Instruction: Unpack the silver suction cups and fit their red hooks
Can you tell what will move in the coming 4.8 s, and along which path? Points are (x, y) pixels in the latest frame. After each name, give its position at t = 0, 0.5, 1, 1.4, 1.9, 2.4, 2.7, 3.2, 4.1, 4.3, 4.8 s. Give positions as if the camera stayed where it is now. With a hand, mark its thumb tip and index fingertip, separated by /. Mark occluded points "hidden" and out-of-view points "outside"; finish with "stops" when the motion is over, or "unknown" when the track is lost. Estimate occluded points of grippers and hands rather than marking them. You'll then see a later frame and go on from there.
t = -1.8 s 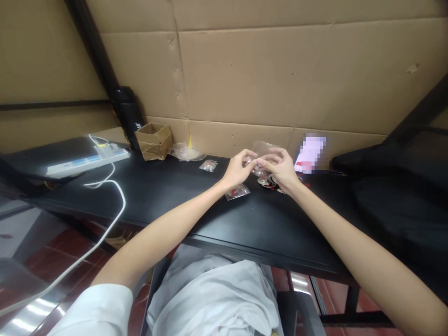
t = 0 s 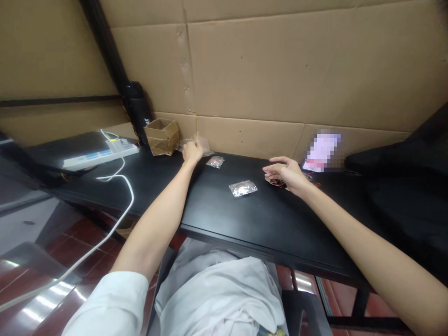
small clear plastic bag: (243, 189) (243, 189) (243, 189) (240, 187) (242, 187) (240, 190) (245, 185) (248, 169) (247, 172) (246, 170) (242, 168)
left hand: (201, 142)/(201, 146) (195, 152)/(195, 151) (215, 146)/(217, 145) (239, 181)/(241, 177) (244, 184)/(246, 181) (243, 186)/(248, 187) (249, 175)/(251, 176) (251, 159)/(251, 160) (255, 164)/(253, 165) (251, 159)/(250, 160) (240, 150)/(237, 150)
right hand: (267, 170)/(272, 161) (265, 171)/(270, 162) (253, 182)/(251, 175) (254, 181)/(250, 173) (253, 182)/(249, 183) (256, 184)/(253, 180) (255, 183)/(251, 179) (254, 174)/(249, 165) (254, 170)/(252, 172) (252, 177)/(250, 179) (249, 175)/(250, 177)

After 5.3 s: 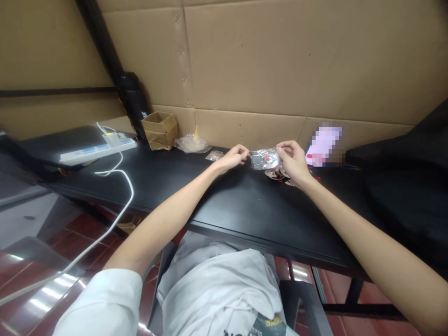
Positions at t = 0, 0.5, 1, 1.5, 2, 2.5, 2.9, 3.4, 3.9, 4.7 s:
small clear plastic bag: (265, 160) (272, 163) (263, 147) (260, 149) (267, 141) (269, 147) (252, 152) (255, 151) (255, 154) (198, 141)
left hand: (249, 152)/(246, 153) (256, 168)/(250, 158) (257, 140)/(261, 153) (258, 154)/(255, 148) (263, 158)/(258, 159) (257, 156)/(253, 158) (253, 156)/(249, 159) (257, 155)/(252, 159) (254, 159)/(250, 160) (197, 140)/(197, 137)
right hand: (274, 148)/(278, 148) (282, 146)/(287, 145) (278, 145)/(284, 145) (271, 150)/(282, 148) (267, 154)/(275, 150) (273, 154)/(279, 148) (266, 158)/(271, 153) (259, 160)/(261, 165) (257, 163)/(260, 168) (252, 168)/(257, 173)

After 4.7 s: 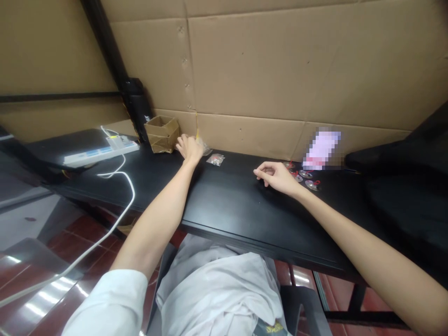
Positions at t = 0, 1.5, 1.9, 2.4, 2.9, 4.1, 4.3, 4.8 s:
small clear plastic bag: (216, 160) (242, 177) (240, 170) (243, 173) (242, 173) (237, 173) (238, 176) (249, 168)
left hand: (198, 143)/(198, 140) (244, 174)/(245, 172) (235, 163)/(235, 165) (243, 168)/(241, 167) (239, 164)/(240, 163) (241, 159)/(233, 162) (237, 171)/(236, 160) (236, 162)/(236, 164)
right hand: (252, 171)/(257, 176) (255, 180)/(246, 178) (256, 180)/(246, 180) (253, 181)/(239, 176) (252, 183)/(240, 181) (248, 182)/(242, 178) (246, 181)/(241, 180) (262, 160)/(257, 160)

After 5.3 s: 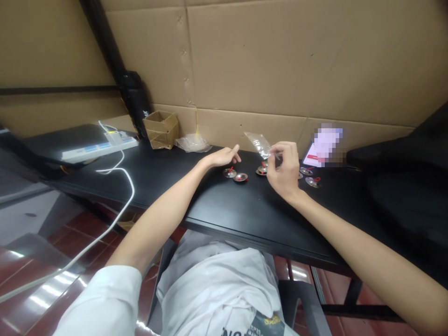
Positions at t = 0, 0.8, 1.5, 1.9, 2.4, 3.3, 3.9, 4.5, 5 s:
small clear plastic bag: (259, 146) (183, 120) (200, 141) stops
bunch of silver suction cups: (280, 171) (280, 171) (280, 169) (278, 170) (279, 173) (271, 173) stops
silver suction cup: (230, 173) (230, 173) (233, 174) (234, 170) (268, 175) hidden hidden hidden hidden
left hand: (241, 145)/(240, 163) (188, 128)/(182, 120) (241, 172)/(242, 168) (238, 173)/(240, 169) (271, 176)/(273, 169) (275, 189)/(271, 158) (274, 188)/(265, 157) (272, 190)/(265, 155) (276, 191)/(269, 158)
right hand: (273, 154)/(269, 153) (236, 190)/(228, 179) (270, 158)/(275, 133) (281, 152)/(285, 136) unknown

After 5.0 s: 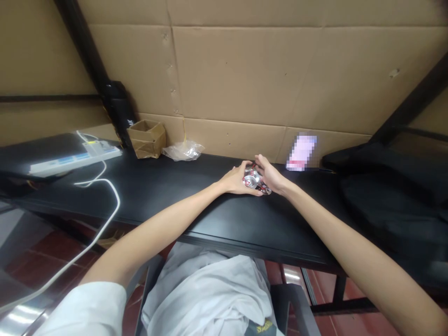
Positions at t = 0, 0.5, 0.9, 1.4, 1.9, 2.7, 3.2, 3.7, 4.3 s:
bunch of silver suction cups: (255, 179) (251, 180) (253, 177) (250, 178) (252, 179) (251, 174) (248, 178) (252, 174) (275, 170)
left hand: (262, 196)/(254, 164) (260, 198)/(255, 162) (262, 196)/(255, 163) (261, 191)/(256, 164) (262, 189)/(261, 162) (258, 172)/(250, 161) (253, 164)/(247, 166) (254, 157)/(254, 160) (271, 156)/(273, 156)
right hand: (260, 154)/(250, 156) (249, 164)/(244, 167) (254, 163)/(250, 166) (246, 167)/(242, 167) (251, 162)/(249, 167) (253, 158)/(245, 165) (254, 155)/(244, 165) (256, 155)/(249, 158) (272, 158)/(273, 162)

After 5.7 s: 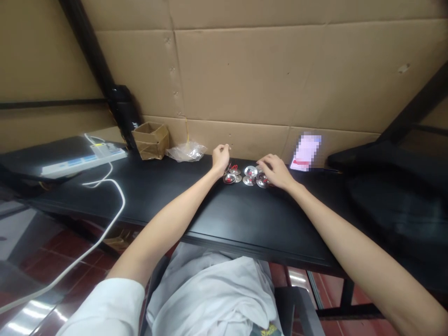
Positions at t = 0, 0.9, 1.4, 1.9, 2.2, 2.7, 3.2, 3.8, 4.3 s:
small red hook: hidden hidden (290, 135) (283, 143) (279, 147) (274, 153) (271, 156) (250, 162) hidden
left hand: (228, 145)/(230, 150) (250, 152)/(256, 155) (222, 139)/(231, 146) (237, 146)/(236, 150) (256, 155)/(254, 158) (259, 162)/(254, 162) (261, 177)/(261, 167) (251, 165)/(250, 163) (220, 170)/(223, 167)
right hand: (259, 163)/(255, 165) (245, 167)/(244, 167) (284, 142)/(283, 142) (255, 159)/(258, 163) (251, 168)/(253, 170) (273, 145)/(273, 157) (268, 148)/(269, 160) (249, 158)/(250, 166) (239, 182)/(234, 180)

